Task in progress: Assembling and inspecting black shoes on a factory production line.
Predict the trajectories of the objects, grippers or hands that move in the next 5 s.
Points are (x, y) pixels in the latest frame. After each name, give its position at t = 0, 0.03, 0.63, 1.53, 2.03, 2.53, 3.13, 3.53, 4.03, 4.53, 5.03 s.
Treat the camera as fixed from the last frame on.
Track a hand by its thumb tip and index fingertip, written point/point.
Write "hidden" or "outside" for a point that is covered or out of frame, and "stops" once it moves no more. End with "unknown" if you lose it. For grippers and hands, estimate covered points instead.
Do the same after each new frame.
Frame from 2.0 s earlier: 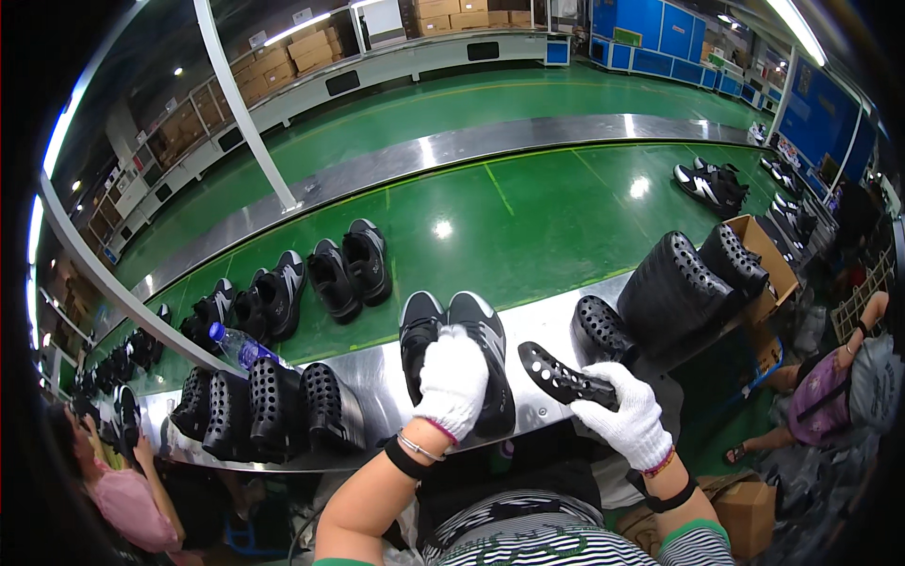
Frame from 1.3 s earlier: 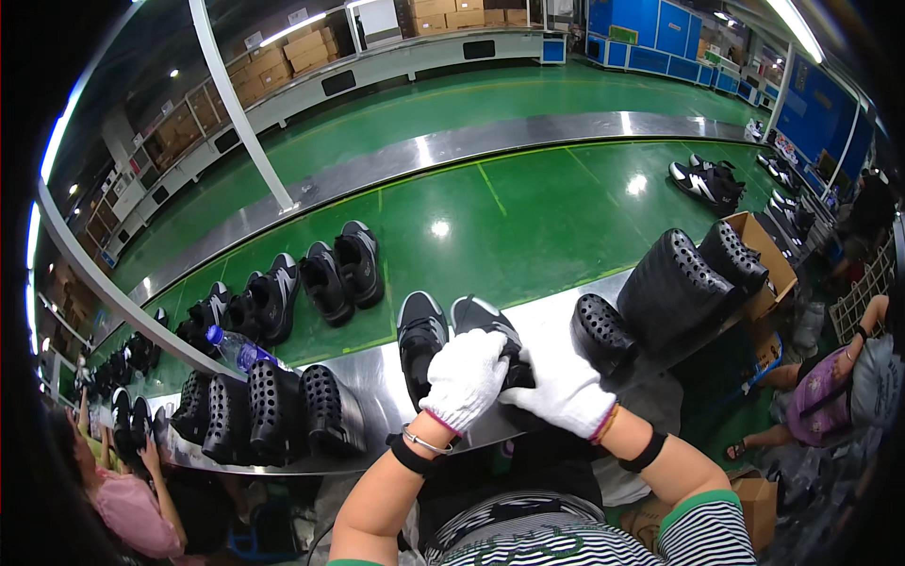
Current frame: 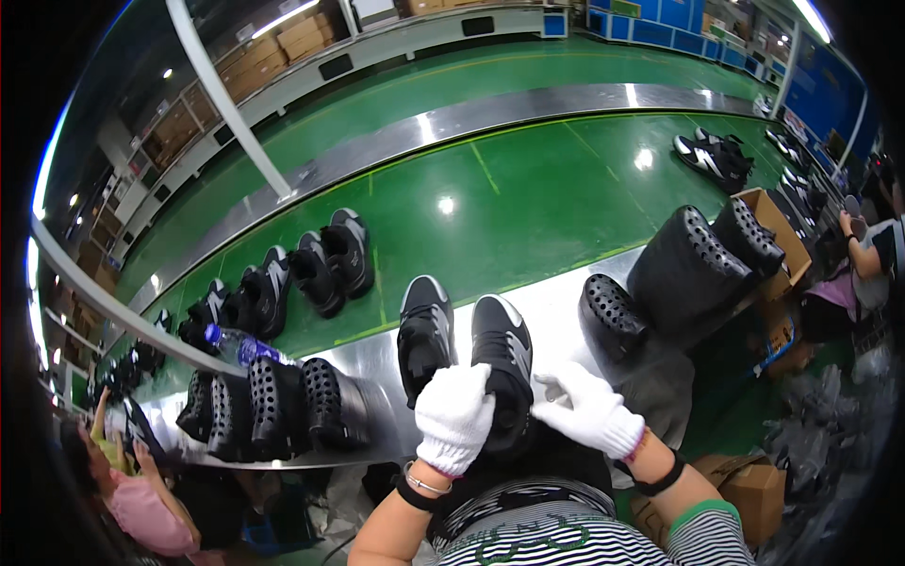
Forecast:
black and grey sneaker: (502, 365) (502, 364) (485, 320) (504, 322) stops
black and grey sneaker: (426, 334) (426, 334) (426, 334) (426, 334) (426, 334) (438, 338) (461, 364) (452, 344) (426, 348) (442, 361) (449, 356)
black perforated shoe insert: (324, 392) (324, 392) (324, 392) (373, 413) (548, 376) (486, 347) (523, 332) (518, 404) hidden hidden hidden
left hand: (484, 394)/(488, 370) (485, 394)/(488, 370) (383, 446)/(361, 435) (344, 429)/(342, 406) (393, 355)/(370, 334) (469, 361)/(469, 364) (495, 394)/(446, 334) (477, 363)/(472, 342) (458, 366)/(462, 344) (464, 373)/(467, 353) (472, 386)/(473, 363)
right hand: (533, 416)/(536, 380) (531, 430)/(537, 381) (494, 377)/(487, 353) (416, 479)/(393, 415) (560, 405)/(565, 360) (498, 373)/(511, 333) (544, 347)/(544, 317) (531, 392)/(545, 364) (462, 408)/(473, 345) (463, 390)/(466, 335) (464, 380)/(464, 329)

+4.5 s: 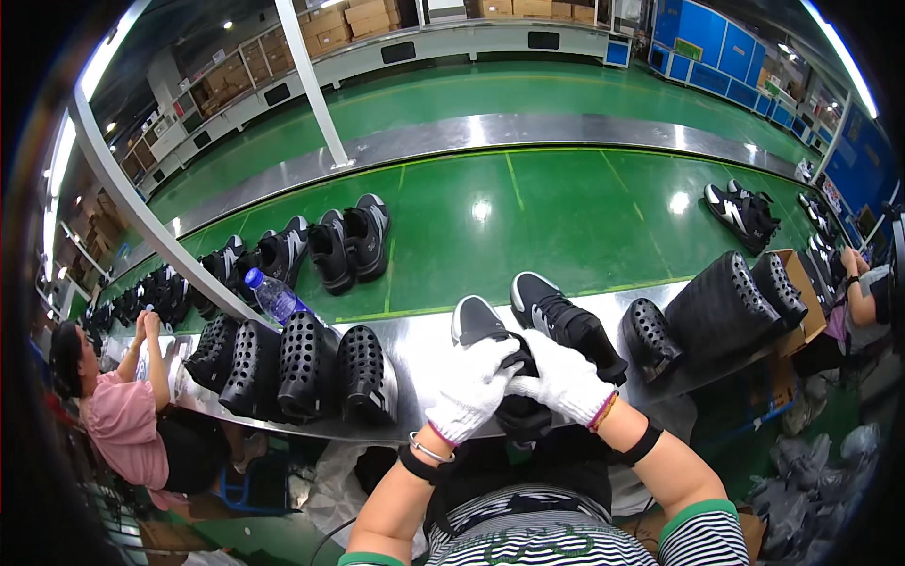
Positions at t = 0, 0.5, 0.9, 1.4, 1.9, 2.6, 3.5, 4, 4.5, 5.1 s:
black and grey sneaker: (567, 325) (567, 325) (567, 325) (567, 325) (567, 325) (519, 268) (444, 239) stops
black and grey sneaker: (492, 351) (498, 348) (491, 346) (501, 369) (501, 369) (476, 296) (403, 246) stops
left hand: (511, 366)/(518, 348) (514, 380)/(521, 357) (507, 385)/(515, 357) (476, 398)/(464, 372) (470, 427)/(461, 403) (471, 384)/(454, 365) (481, 393)/(474, 374) (479, 391)/(470, 381) (476, 388)/(467, 372) (477, 393)/(469, 380)
right hand: (507, 382)/(517, 331) (506, 374)/(513, 326) (528, 358)/(520, 346) (525, 361)/(517, 348) (575, 361)/(572, 341) (491, 340)/(499, 323) (578, 374)/(582, 369) (632, 371)/(658, 342) (625, 381)/(670, 354) (631, 390)/(675, 362)

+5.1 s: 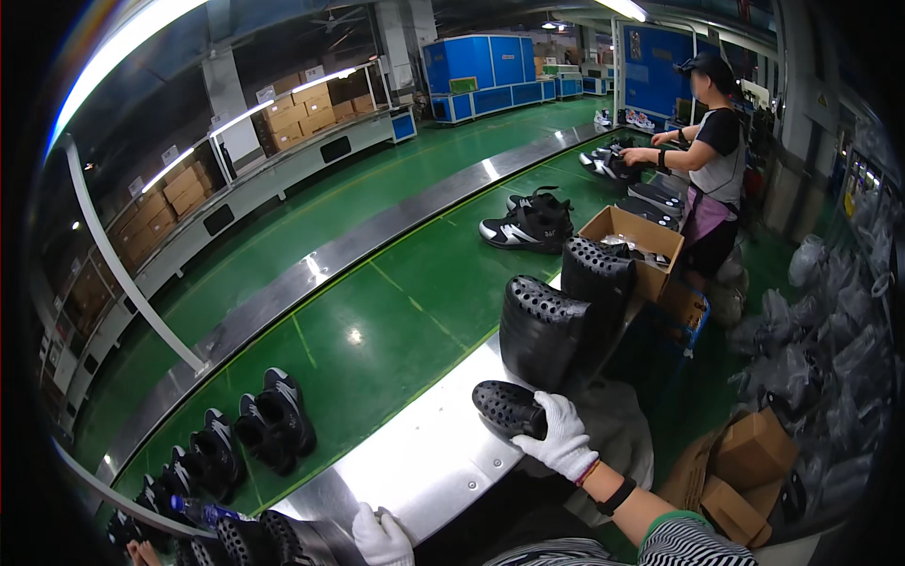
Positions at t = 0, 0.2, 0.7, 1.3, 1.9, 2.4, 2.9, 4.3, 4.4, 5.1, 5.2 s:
left hand: (391, 517)/(379, 511) (390, 516)/(379, 511) (386, 513)/(379, 506) (379, 512)/(364, 504) (457, 469)/(448, 463) (482, 463)/(467, 442) (479, 467)/(461, 447) (498, 453)/(477, 434) (498, 454)/(476, 435) (502, 459)/(480, 437) (498, 484)/(489, 482)
right hand: (518, 441)/(539, 394) (522, 440)/(540, 395) (507, 436)/(533, 390) (511, 411)/(522, 381) (545, 432)/(558, 407) (608, 355)/(617, 340) (588, 350)/(628, 310) (596, 322)/(638, 280) (597, 323)/(638, 280) (612, 315)/(645, 263) (620, 304)/(613, 266)

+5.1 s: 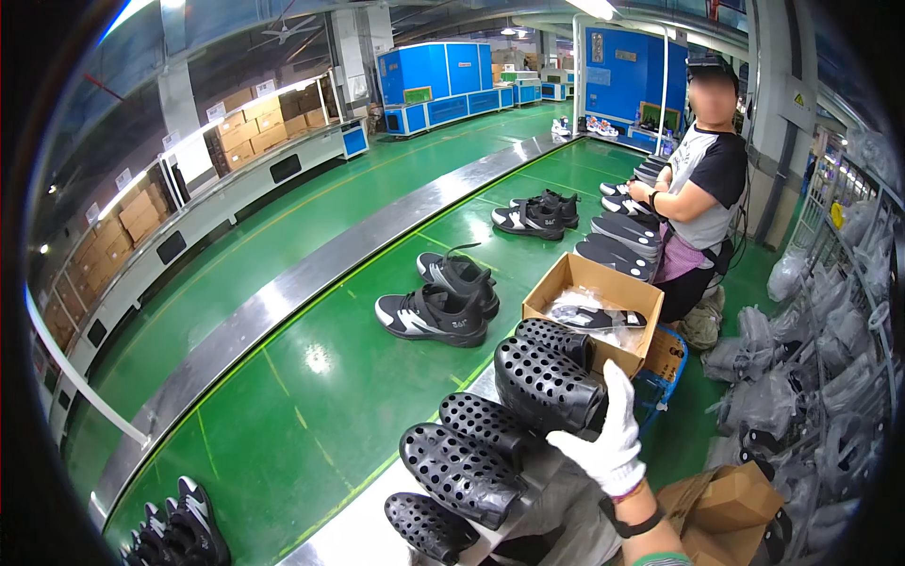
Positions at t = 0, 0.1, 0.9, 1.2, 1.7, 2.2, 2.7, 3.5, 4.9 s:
black perforated shoe insert: (549, 378) (549, 378) (541, 363) (558, 415) outside outside outside outside (356, 565)
left hand: outside/(407, 551) outside outside/(403, 559) outside/(394, 560) outside unknown
right hand: (557, 434)/(607, 369) (566, 435)/(556, 391) (594, 411)/(572, 372) (597, 496)/(604, 483) outside outside/(362, 563) outside outside outside

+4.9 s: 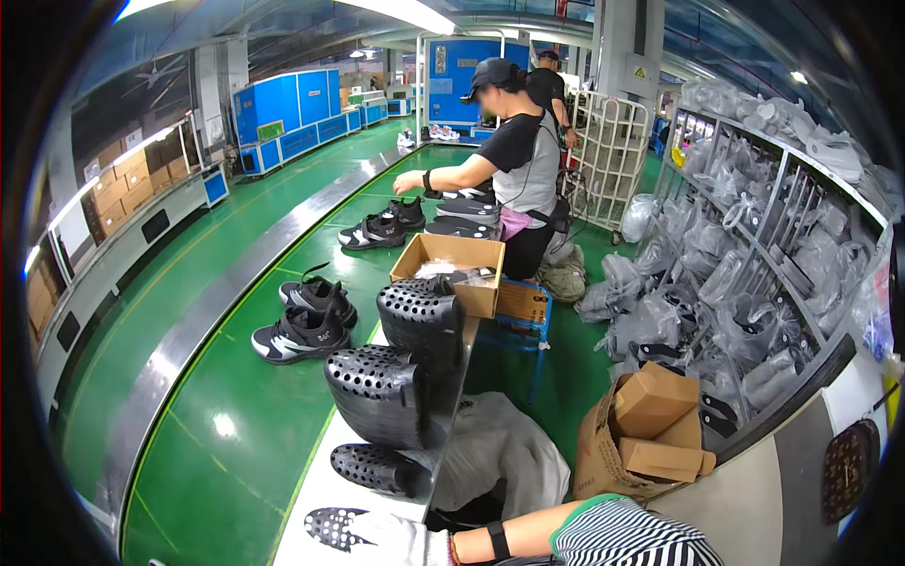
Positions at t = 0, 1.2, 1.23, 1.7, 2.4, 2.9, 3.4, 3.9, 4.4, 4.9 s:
black perforated shoe insert: (344, 529) (356, 532) (356, 532) (357, 534) (347, 531) (347, 528) (326, 526) (324, 518) stops
black and grey sneaker: (301, 338) (301, 338) (301, 338) (301, 338) (301, 338) (301, 338) (301, 338) (275, 363) (308, 353) (236, 513)
black sneaker with loose strap: (318, 299) (318, 299) (318, 299) (318, 299) (318, 299) (318, 299) (318, 299) (305, 310) (305, 304) (254, 473)
right hand: (363, 562)/(339, 545) outside/(380, 562) outside/(381, 563) outside (379, 564)/(367, 543) (383, 558)/(368, 546) (351, 546)/(329, 531) (259, 344)/(271, 335) (317, 330)/(296, 318) (236, 493)/(242, 479)

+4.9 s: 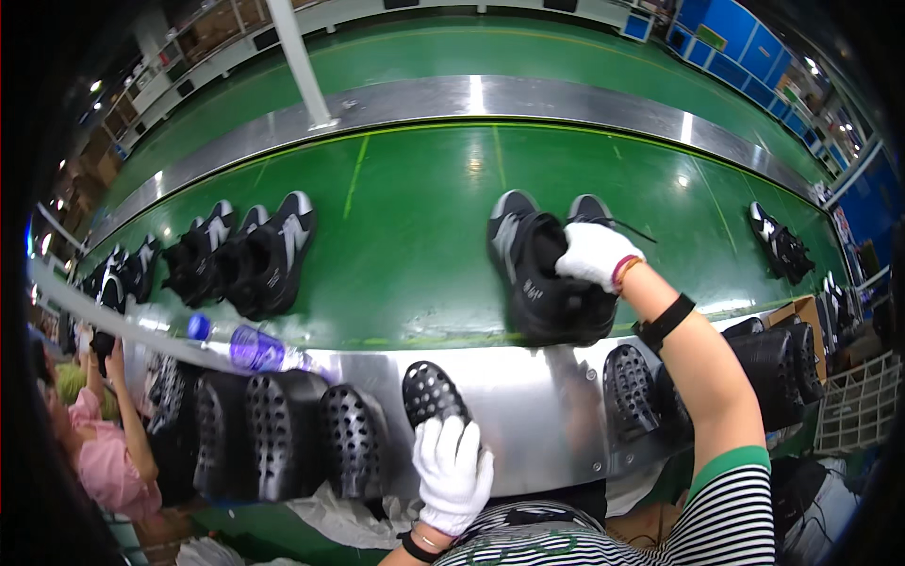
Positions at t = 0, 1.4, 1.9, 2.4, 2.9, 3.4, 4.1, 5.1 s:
black perforated shoe insert: (434, 399) (466, 478) (590, 439) (562, 448) (581, 459) hidden hidden hidden
black and grey sneaker: (529, 266) (488, 472) (488, 472) (481, 461) (460, 452) (454, 467) (441, 454) (464, 448)
black sneaker with loose strap: (593, 269) (556, 357) stops
left hand: (487, 458)/(474, 427) (456, 511)/(459, 482) (427, 429)/(428, 406) (464, 422)/(468, 428) (501, 422)/(490, 372) (500, 418)/(494, 401) (513, 446)/(501, 421) (481, 467)/(467, 441)
right hand: (565, 261)/(574, 256) (523, 539)/(496, 512) (624, 493)/(632, 442) (595, 479)/(590, 434) (610, 490)/(606, 438) (508, 441)/(516, 398) (509, 440)/(495, 412) (516, 415)/(502, 399)

